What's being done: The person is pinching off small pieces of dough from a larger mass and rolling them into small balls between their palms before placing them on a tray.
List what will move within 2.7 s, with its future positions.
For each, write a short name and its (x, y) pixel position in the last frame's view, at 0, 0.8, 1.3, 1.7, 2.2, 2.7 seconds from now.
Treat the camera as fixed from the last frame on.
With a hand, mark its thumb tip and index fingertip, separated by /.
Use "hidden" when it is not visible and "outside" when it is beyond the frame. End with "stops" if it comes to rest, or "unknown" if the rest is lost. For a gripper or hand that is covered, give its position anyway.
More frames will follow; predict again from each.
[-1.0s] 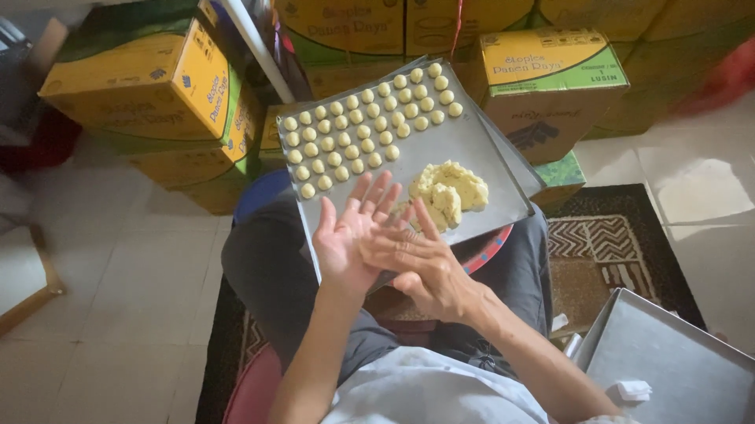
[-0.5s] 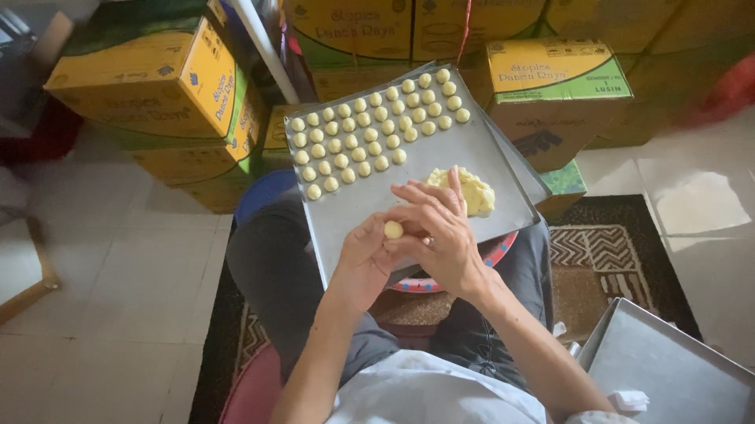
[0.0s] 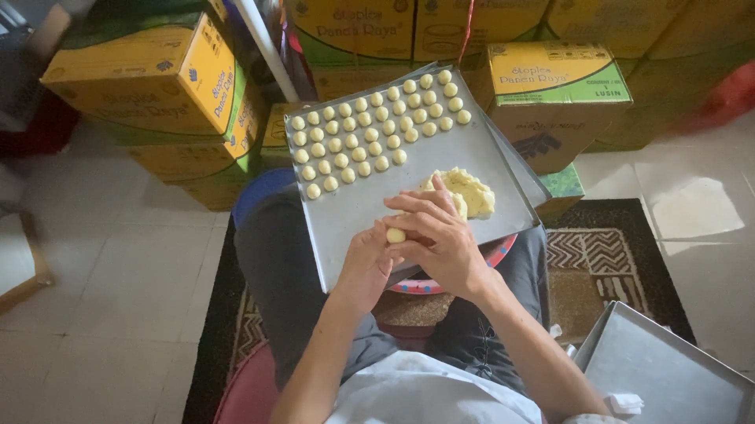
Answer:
small yellow dough ball: (395, 236) (378, 240) (368, 243) (382, 233) stops
left hand: (379, 204)/(413, 221) (320, 205)/(367, 178) (331, 209)/(382, 185) (365, 214)/(401, 217) (364, 217)/(398, 225) (372, 226)/(397, 211)
right hand: (385, 254)/(385, 224) (372, 316)/(350, 267) (368, 266)/(356, 233) (371, 250)/(371, 218) (368, 253)/(366, 218) (377, 240)/(371, 221)

